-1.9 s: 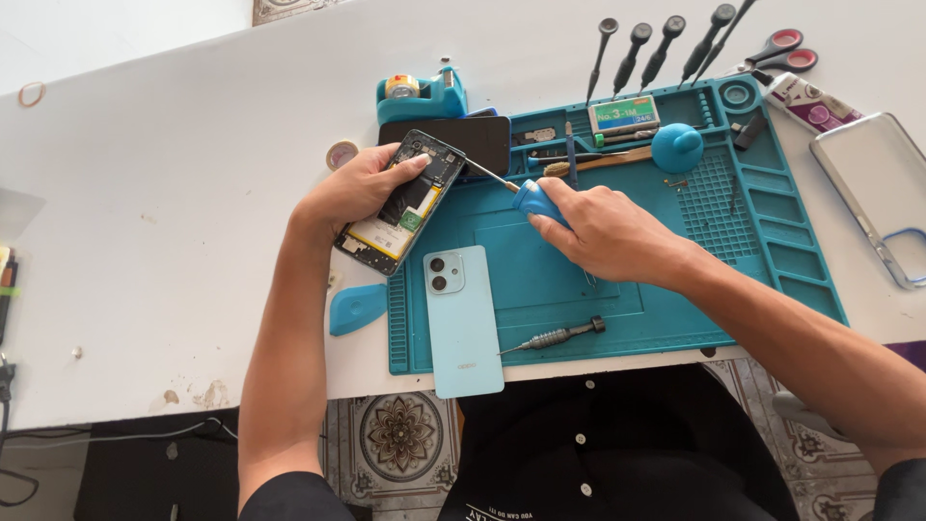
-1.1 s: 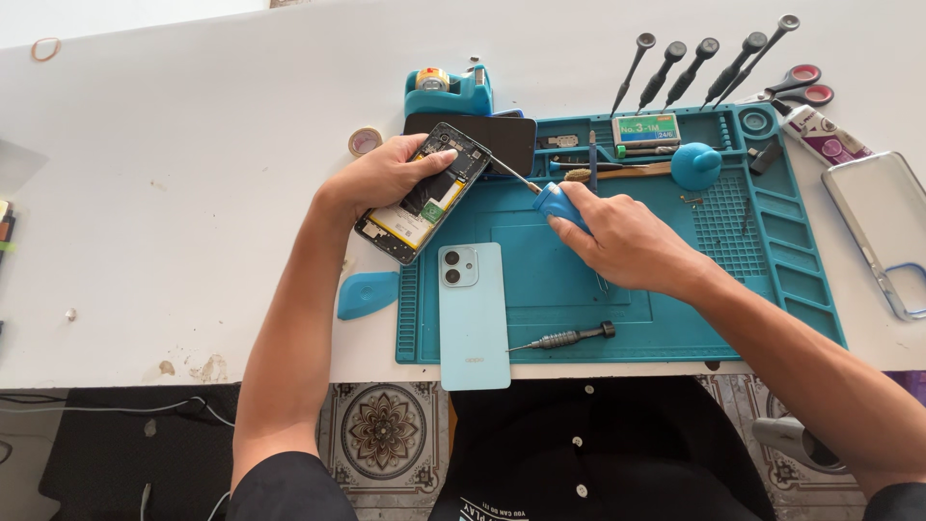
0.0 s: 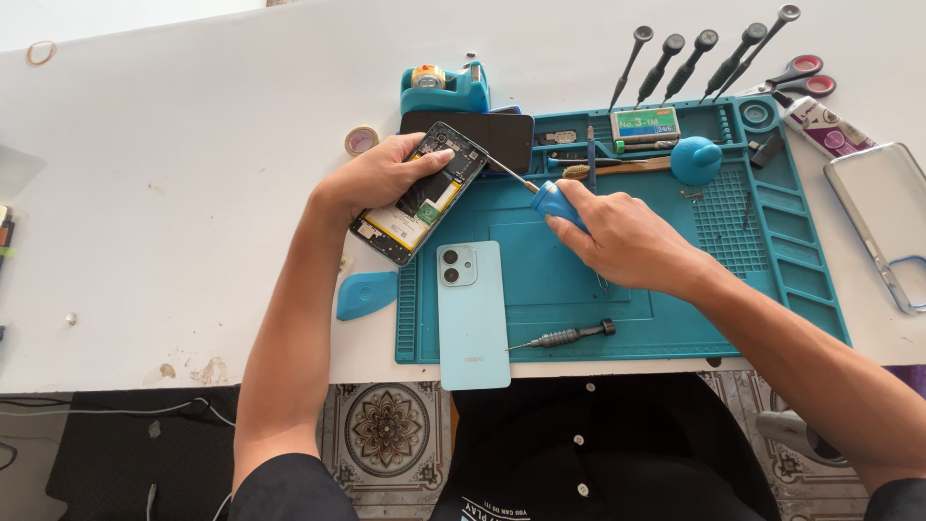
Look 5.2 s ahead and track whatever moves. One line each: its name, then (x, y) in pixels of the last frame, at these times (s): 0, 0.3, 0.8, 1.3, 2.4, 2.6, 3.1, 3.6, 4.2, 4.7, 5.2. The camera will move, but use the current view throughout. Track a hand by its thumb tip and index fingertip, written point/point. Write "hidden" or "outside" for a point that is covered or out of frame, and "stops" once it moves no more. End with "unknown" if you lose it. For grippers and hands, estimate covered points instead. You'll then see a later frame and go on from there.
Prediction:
opened smartphone with exposed internals: (420, 194) (420, 194) (421, 194) (421, 194) (421, 194) (421, 194) (419, 193) (411, 196) (401, 204) (399, 207) (405, 203)
left hand: (452, 154)/(448, 169) (454, 154)/(450, 168) (456, 154)/(450, 169) (454, 155)/(448, 169) (454, 156)/(450, 170) (454, 156)/(449, 170) (454, 156)/(451, 168) (451, 160)/(455, 166) (440, 172)/(442, 177) (436, 177)/(435, 183) (444, 169)/(446, 177)

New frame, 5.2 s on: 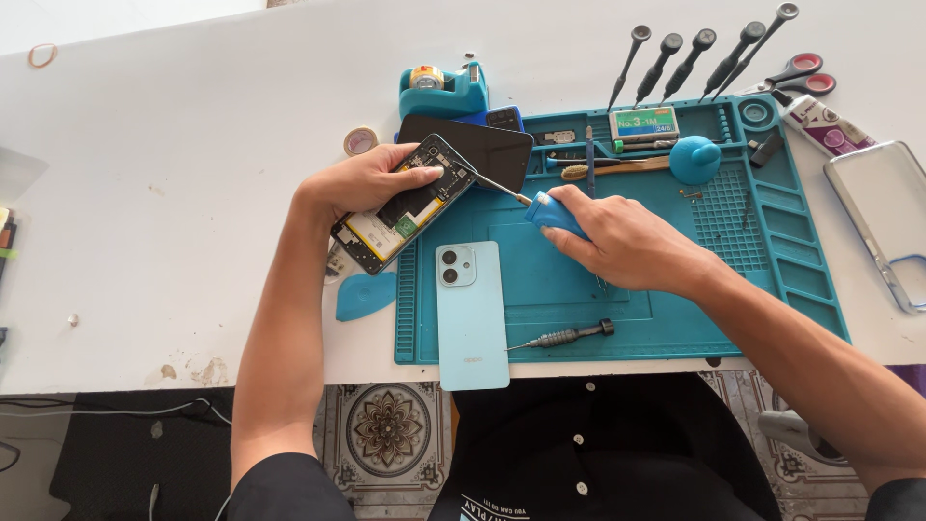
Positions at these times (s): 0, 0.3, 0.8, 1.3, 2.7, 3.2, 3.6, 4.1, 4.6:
opened smartphone with exposed internals: (404, 204) (405, 202) (430, 189) (440, 186) (540, 242) (533, 278) (513, 287) (523, 290) (498, 270)
blue electric glue remover tool: (557, 216) (557, 214) (562, 200) (604, 158) (708, 251) (724, 302) (710, 316) (698, 318) (715, 307)
black-screen smartphone: (469, 149) (470, 151) (486, 158) (475, 158) stops
left hand: (442, 170)/(444, 178) (440, 169)/(437, 177) (451, 146)/(452, 157) (461, 141)/(464, 148) (566, 211)/(565, 200) (573, 234)/(567, 235) (563, 246)/(531, 247) (567, 255)/(522, 208) (536, 288)/(493, 195)
right hand: (552, 235)/(557, 206) (549, 231)/(556, 208) (553, 216)/(563, 182) (596, 169)/(603, 146) (719, 227)/(685, 226) (714, 323)/(707, 278) (703, 339)/(691, 291) (681, 334)/(685, 287) (707, 326)/(702, 286)

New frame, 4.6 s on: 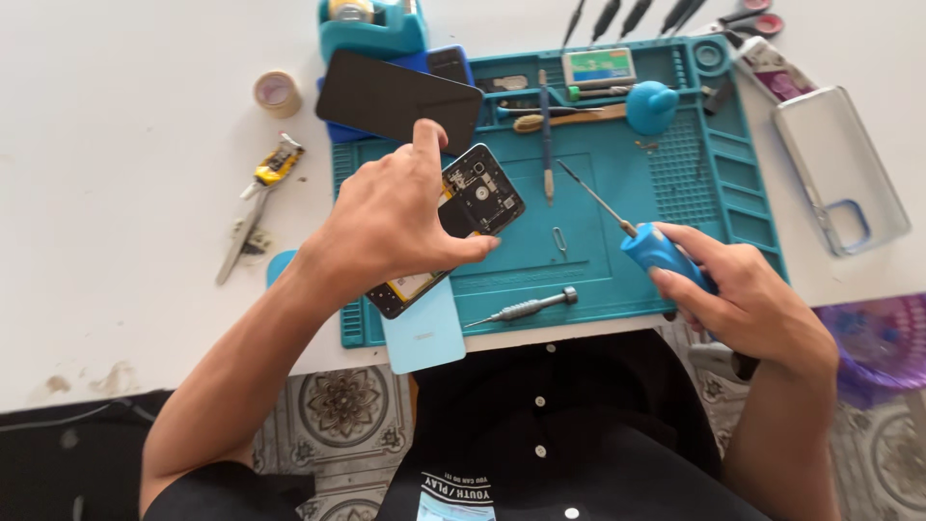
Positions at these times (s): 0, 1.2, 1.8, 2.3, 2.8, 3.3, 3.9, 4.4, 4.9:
opened smartphone with exposed internals: (443, 232) (374, 274) (474, 269) (483, 242) (479, 248) (477, 261) stops
blue electric glue remover tool: (660, 255) (523, 261) (634, 210) (574, 203) (621, 215) (632, 235) (642, 267) (643, 266) (657, 258)
light blue phone back cover: (420, 316) (420, 316) (420, 316) (420, 316) (420, 316) (420, 316) (417, 339) (395, 249) (385, 233)
grey metal precision screwdriver: (527, 307) (503, 252) (618, 198) (642, 188) (671, 176) stops
left hand: (485, 248)/(432, 147) (419, 247)/(337, 254) (515, 264)/(454, 191) (533, 243)/(472, 179) (529, 254)/(461, 190) (515, 272)/(470, 205) (481, 319)/(426, 195) (398, 341)/(401, 213) (536, 258)/(459, 198)
right hand: (653, 274)/(647, 234) (527, 292)/(535, 229) (619, 232)/(653, 178) (549, 256)/(602, 170) (555, 266)/(659, 175) (617, 257)/(639, 212) (630, 289)/(637, 242) (635, 296)/(644, 235) (655, 280)/(650, 227)

